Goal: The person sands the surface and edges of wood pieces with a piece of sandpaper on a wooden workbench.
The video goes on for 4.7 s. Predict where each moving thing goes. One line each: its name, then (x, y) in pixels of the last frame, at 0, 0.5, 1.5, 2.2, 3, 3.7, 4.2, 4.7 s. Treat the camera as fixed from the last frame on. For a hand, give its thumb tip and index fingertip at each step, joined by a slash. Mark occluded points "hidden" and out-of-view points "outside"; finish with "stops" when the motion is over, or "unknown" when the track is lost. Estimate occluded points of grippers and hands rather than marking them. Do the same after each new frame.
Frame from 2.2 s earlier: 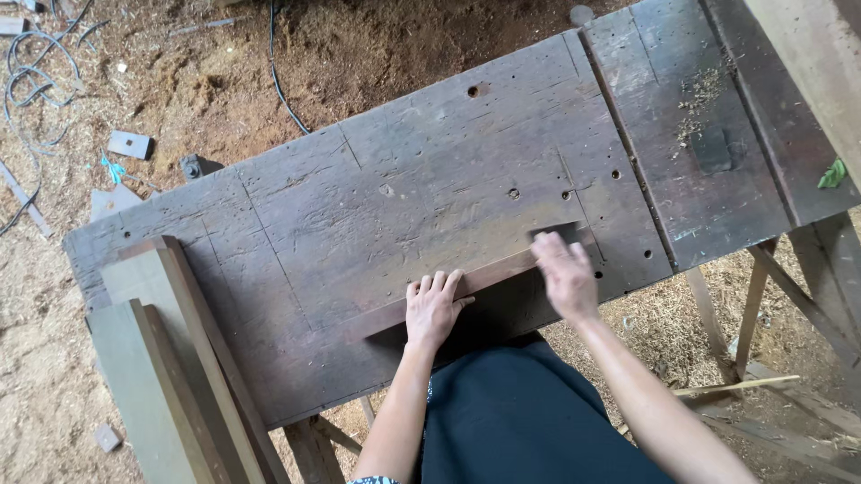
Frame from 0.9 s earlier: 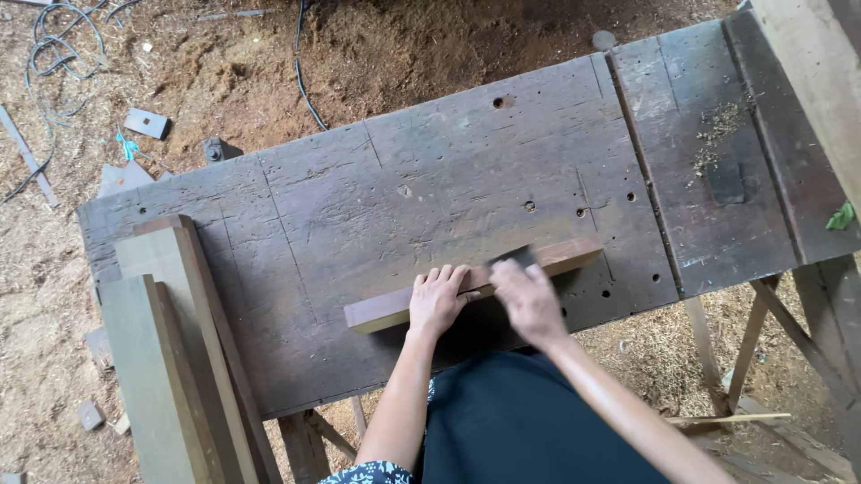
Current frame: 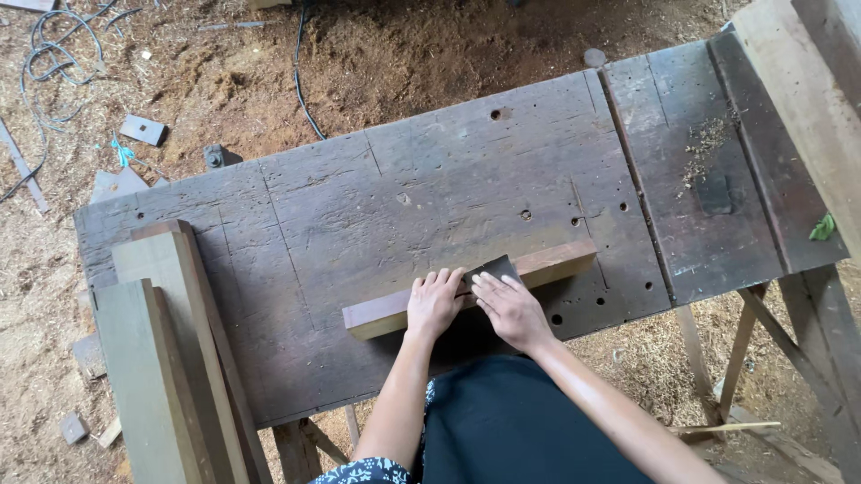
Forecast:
dark square of sandpaper: (490, 274) (543, 253) (501, 271) (507, 271) (510, 276) (506, 277) (536, 255) (565, 253)
right hand: (489, 296)/(483, 283) (529, 270)/(524, 260) (502, 297)/(493, 285) (500, 302)/(489, 288) (506, 312)/(495, 293) (503, 309)/(496, 298) (524, 275)/(520, 275) (548, 270)/(543, 260)

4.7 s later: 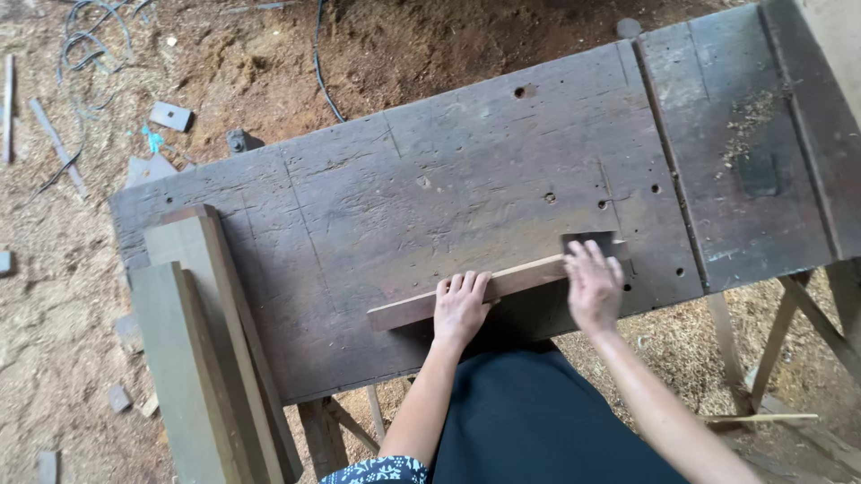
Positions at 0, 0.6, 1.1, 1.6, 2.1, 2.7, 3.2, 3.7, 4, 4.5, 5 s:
dark square of sandpaper: (588, 246) (541, 264) (577, 249) (535, 265) (545, 260) (521, 275) (561, 257) (559, 250) (598, 238) (532, 255) (573, 238)
right hand: (569, 263)/(565, 253) (535, 293)/(526, 285) (564, 265)/(562, 248) (527, 296)/(521, 274) (536, 289)/(529, 269) (511, 312)/(507, 301) (550, 280)/(544, 269) (543, 268)/(547, 268) (586, 251)/(587, 248) (531, 271)/(528, 263) (555, 264)/(544, 246)

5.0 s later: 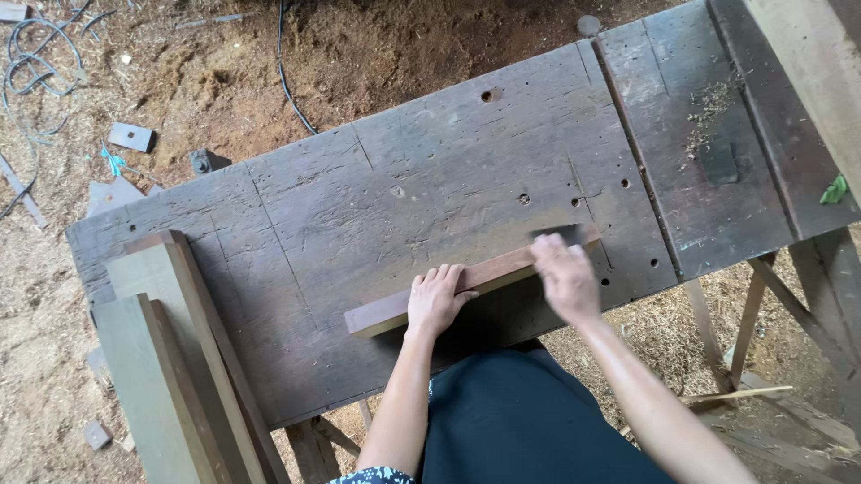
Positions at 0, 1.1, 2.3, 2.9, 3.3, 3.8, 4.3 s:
dark square of sandpaper: (556, 238) (522, 258) (509, 251) (468, 270) (449, 282) (502, 264) (512, 270)
left hand: (477, 294)/(461, 269) (459, 312)/(450, 280) (434, 305)/(423, 276) (431, 308)/(420, 279) (429, 309)/(422, 277) (436, 313)/(423, 283) (446, 319)/(428, 290)
right hand: (539, 265)/(527, 248) (505, 289)/(496, 272) (488, 267)/(484, 260) (465, 292)/(459, 282) (451, 308)/(444, 297) (493, 283)/(488, 269) (493, 295)/(487, 281)

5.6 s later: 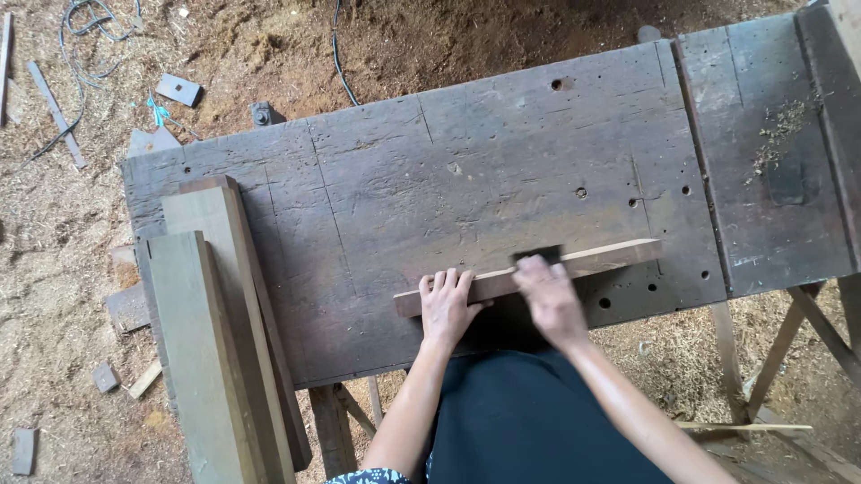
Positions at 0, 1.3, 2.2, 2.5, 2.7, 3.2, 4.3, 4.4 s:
dark square of sandpaper: (537, 258) (548, 250) (493, 267) (494, 270) (541, 263) (446, 287) (417, 274) (433, 269)
left hand: (489, 304)/(470, 274) (485, 290)/(459, 269) (485, 294)/(463, 271) (477, 295)/(464, 272) (486, 306)/(466, 279) (419, 322)/(416, 289) (426, 289)/(408, 273) (427, 295)/(408, 274)
right hand: (526, 288)/(519, 274) (530, 270)/(529, 253) (497, 291)/(494, 276) (501, 295)/(496, 283) (521, 287)/(520, 271) (452, 317)/(451, 309) (427, 301)/(414, 277) (439, 295)/(425, 272)

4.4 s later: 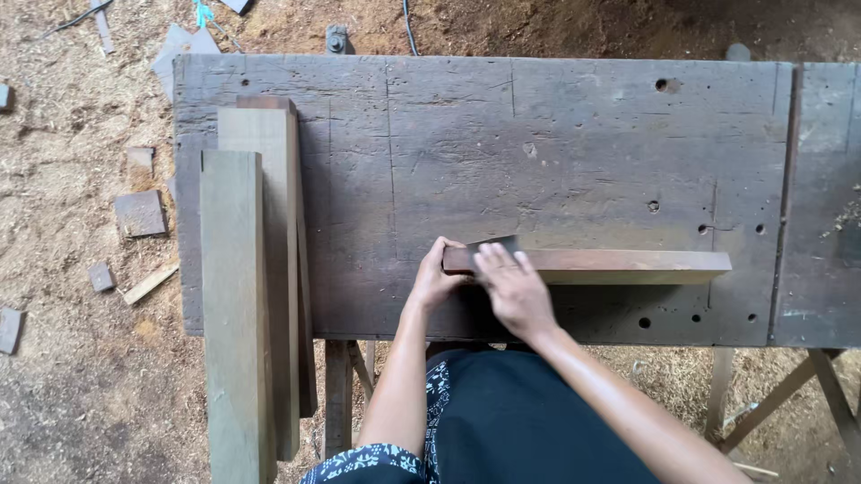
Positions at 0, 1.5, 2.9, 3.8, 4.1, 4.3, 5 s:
dark square of sandpaper: (492, 251) (542, 250) (611, 269) (565, 272) (576, 274) (632, 271) (604, 262)
left hand: (473, 275)/(460, 250) (483, 262)/(497, 231) (483, 286)/(497, 260) (499, 292)/(505, 262) (495, 291)/(501, 263) (493, 291)/(502, 264) (519, 290)/(524, 263)
right hand: (492, 279)/(483, 252) (522, 284)/(524, 255) (580, 287)/(586, 264) (553, 305)/(543, 282) (558, 299)/(553, 283) (606, 287)/(606, 272) (592, 289)/(578, 284)

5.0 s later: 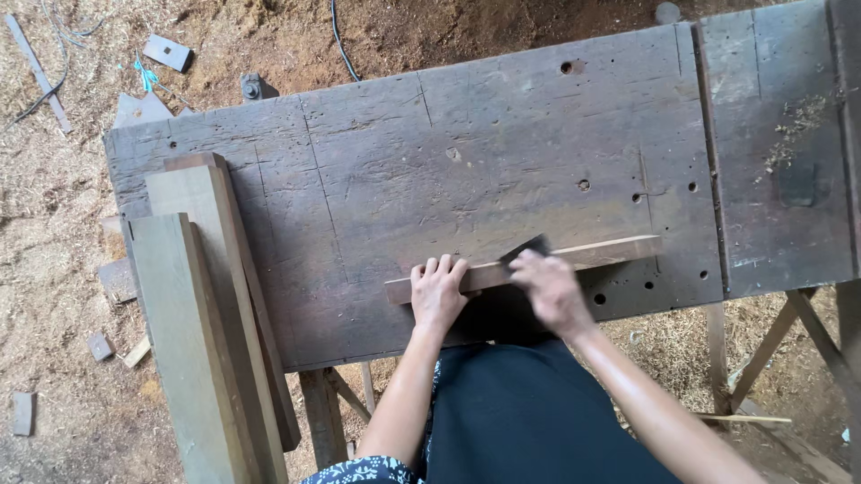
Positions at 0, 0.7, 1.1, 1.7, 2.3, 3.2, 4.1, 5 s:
dark square of sandpaper: (525, 253) (472, 250) (507, 246) (482, 206) stops
reddish-brown wood piece with angled end: (525, 268) (514, 265) (519, 271) (523, 270) (529, 271) (474, 248) (335, 284) (297, 284)
left hand: (466, 290)/(464, 263) (438, 297)/(423, 267) (439, 302)/(428, 275) (441, 303)/(432, 273) (458, 306)/(450, 270) (409, 307)/(407, 291) (354, 352)/(330, 345) (322, 337)/(295, 340)
right hand: (529, 279)/(514, 277) (479, 278)/(467, 269) (505, 267)/(500, 257) (520, 278)/(523, 254) (561, 282)/(544, 250) (513, 228)/(490, 216) (343, 250)/(322, 252) (300, 254)/(272, 251)

